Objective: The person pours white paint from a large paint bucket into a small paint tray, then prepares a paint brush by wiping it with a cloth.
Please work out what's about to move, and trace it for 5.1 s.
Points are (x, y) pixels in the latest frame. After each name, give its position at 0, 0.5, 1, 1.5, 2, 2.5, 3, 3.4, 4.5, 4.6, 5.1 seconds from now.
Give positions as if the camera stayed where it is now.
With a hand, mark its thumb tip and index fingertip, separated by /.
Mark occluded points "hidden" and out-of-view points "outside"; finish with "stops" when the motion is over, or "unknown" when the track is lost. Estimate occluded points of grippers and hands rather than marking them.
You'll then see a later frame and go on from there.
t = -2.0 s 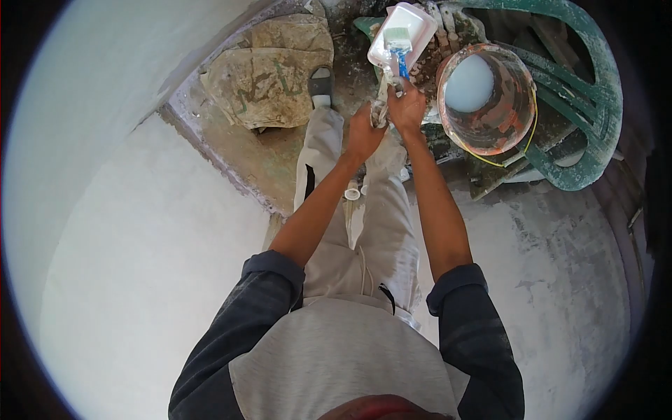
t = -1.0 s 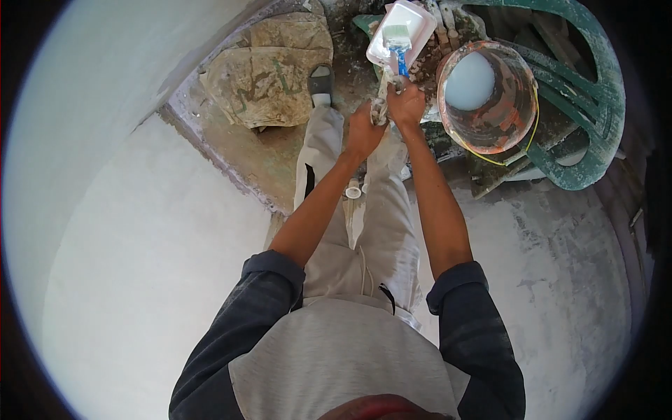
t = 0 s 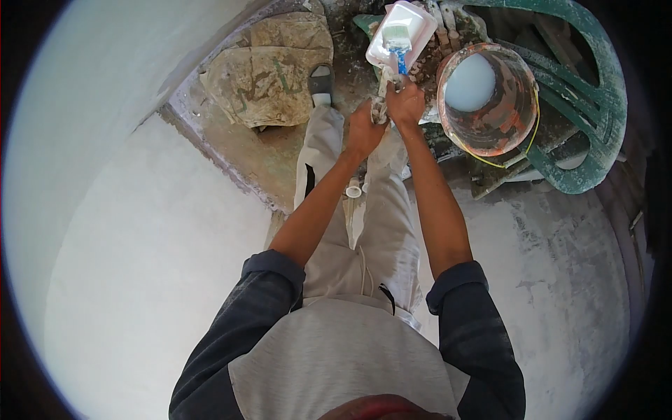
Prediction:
pink plastic paint tray: (401, 36) (401, 36) (401, 36) (401, 36) (401, 36) (401, 36) (401, 36) (401, 36) (385, 60) (385, 76) (408, 396)
blue-handled paint brush: (399, 50) (399, 50) (399, 50) (399, 50) (399, 50) (399, 50) (399, 50) (399, 50) (389, 85) (392, 103) outside
paint-soaked white rag: (382, 97) (384, 97) (391, 102) (413, 118) (427, 118) (423, 110) (433, 107) (428, 103) (428, 103) (428, 103) hidden
left hand: (388, 118)/(380, 106) (389, 118)/(382, 105) (391, 123)/(387, 110) (397, 127)/(395, 114) (405, 114)/(411, 105) (402, 109)/(407, 104) (367, 95)/(372, 89) (354, 58)/(357, 55) (361, 68)/(362, 42) (356, 95)/(359, 59) outside/(372, 344)
right hand: (391, 83)/(398, 77) (391, 84)/(400, 75) (397, 99)/(402, 88) (416, 126)/(419, 117) (426, 124)/(430, 116) (427, 115)/(440, 110) (406, 97)/(407, 106) (406, 98)/(403, 90) (401, 115)/(406, 105) (414, 141)/(430, 126) outside

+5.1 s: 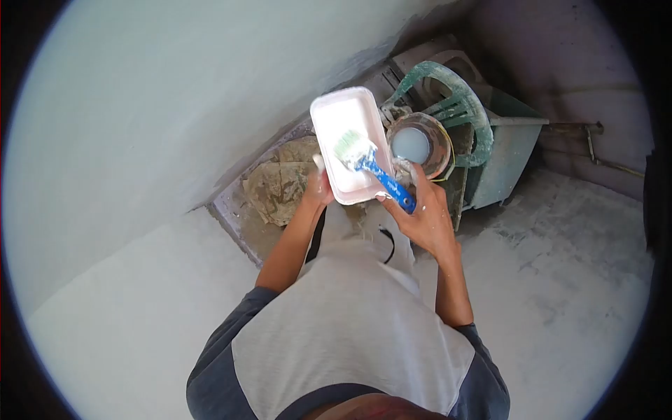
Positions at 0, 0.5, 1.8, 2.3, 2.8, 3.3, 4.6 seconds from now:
pink plastic paint tray: (353, 145) (378, 162) (385, 185) (378, 179) (357, 167) (328, 165) (318, 173)
blue-handled paint brush: (373, 168) (406, 186) (393, 174) (369, 194) (343, 214) (333, 180) (311, 185)
left hand: (314, 157)/(344, 144) (324, 163)/(373, 148) (342, 170)/(382, 152) (338, 168)/(373, 155) (316, 156)/(355, 145) (286, 150)/(329, 141) (278, 151)/(319, 152)
right hand: (384, 199)/(407, 164) (416, 207)/(426, 190) (405, 186)/(403, 164) (375, 207)/(374, 197) (348, 225)/(345, 209) (335, 198)/(335, 176) (311, 198)/(313, 184)

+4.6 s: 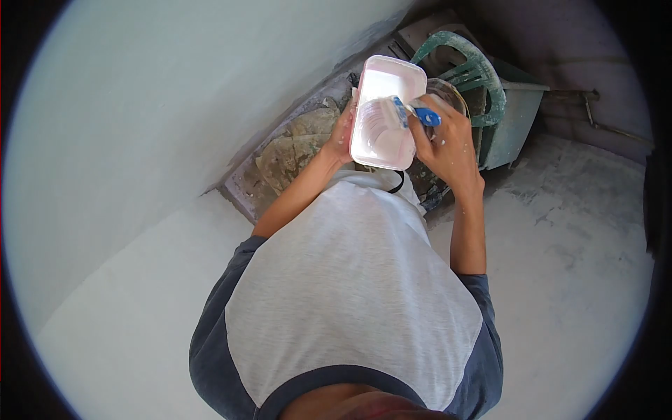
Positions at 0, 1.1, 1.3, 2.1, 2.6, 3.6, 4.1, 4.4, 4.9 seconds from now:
blue-handled paint brush: (405, 111) (412, 93) (402, 116) (391, 104) (388, 119) (411, 114) (418, 97) (392, 132) (406, 142)
right hand: (415, 118)/(415, 106) (418, 102)/(421, 86) (406, 126)/(408, 112) (400, 109)/(401, 99) (396, 123)/(396, 114) (411, 128)/(415, 112) (426, 113)/(426, 97) (398, 146)/(398, 130) (421, 146)/(418, 136)

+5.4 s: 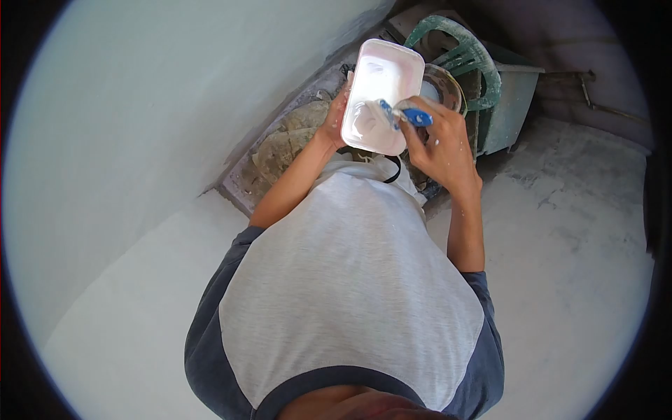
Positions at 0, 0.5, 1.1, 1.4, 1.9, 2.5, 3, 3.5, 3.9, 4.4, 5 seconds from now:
blue-handled paint brush: (395, 113) (393, 112) (387, 95) (381, 111) (374, 102) (398, 89) (372, 134) (401, 106) (396, 99) (388, 110) (382, 115)
left hand: (348, 74)/(385, 75) (345, 77)/(383, 77) (353, 78)/(387, 81) (352, 74)/(385, 74) (351, 76)/(385, 76) (350, 74)/(384, 76) (345, 74)/(383, 73) (337, 77)/(381, 79) stops
right hand: (408, 123)/(402, 108) (402, 118)/(400, 106) (400, 102)/(399, 91) (390, 120)/(389, 109) (388, 113)/(383, 99) (403, 98)/(403, 84) (395, 147)/(380, 128) (413, 111)/(413, 100) (407, 100)/(410, 92) (400, 106)/(399, 106) (394, 115)/(394, 112)

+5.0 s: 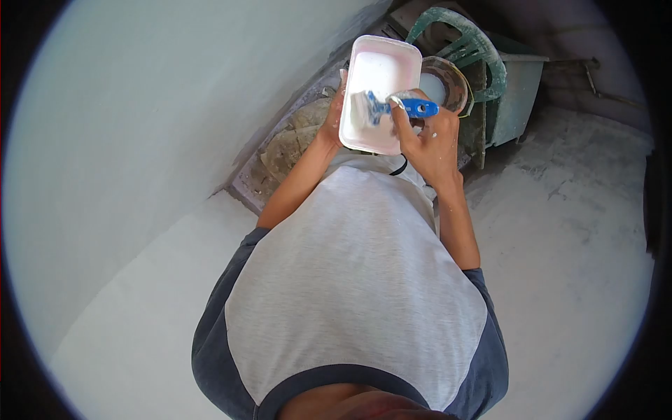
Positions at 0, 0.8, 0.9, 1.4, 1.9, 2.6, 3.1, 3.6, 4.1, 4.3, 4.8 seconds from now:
pink plastic paint tray: (380, 94) (394, 94) (401, 94) (429, 81) (450, 70) (475, 72) (482, 78) (489, 97) (489, 107) (478, 102) (441, 93)
blue-handled paint brush: (386, 108) (423, 83) (414, 83) (445, 82) (487, 85) (503, 87) (520, 112) (536, 111) (531, 103) (516, 102) (472, 113)
left hand: (335, 73)/(380, 72) (353, 69)/(395, 68) (359, 68)/(399, 69) (386, 55)/(429, 58) (415, 47)/(449, 51) (445, 50)/(468, 54) (453, 62)/(479, 59) (466, 80)/(490, 77) (468, 90)/(483, 84) (456, 88)/(467, 84) (407, 81)/(434, 75)
right hand: (399, 108)/(399, 105) (433, 85)/(435, 81) (426, 84)/(428, 82) (459, 77)/(461, 79) (494, 83)/(494, 78) (512, 99)/(506, 87) (529, 116)/(524, 107) (542, 112)/(537, 101) (535, 111)/(530, 98) (523, 108)/(518, 94) (486, 119)/(479, 107)

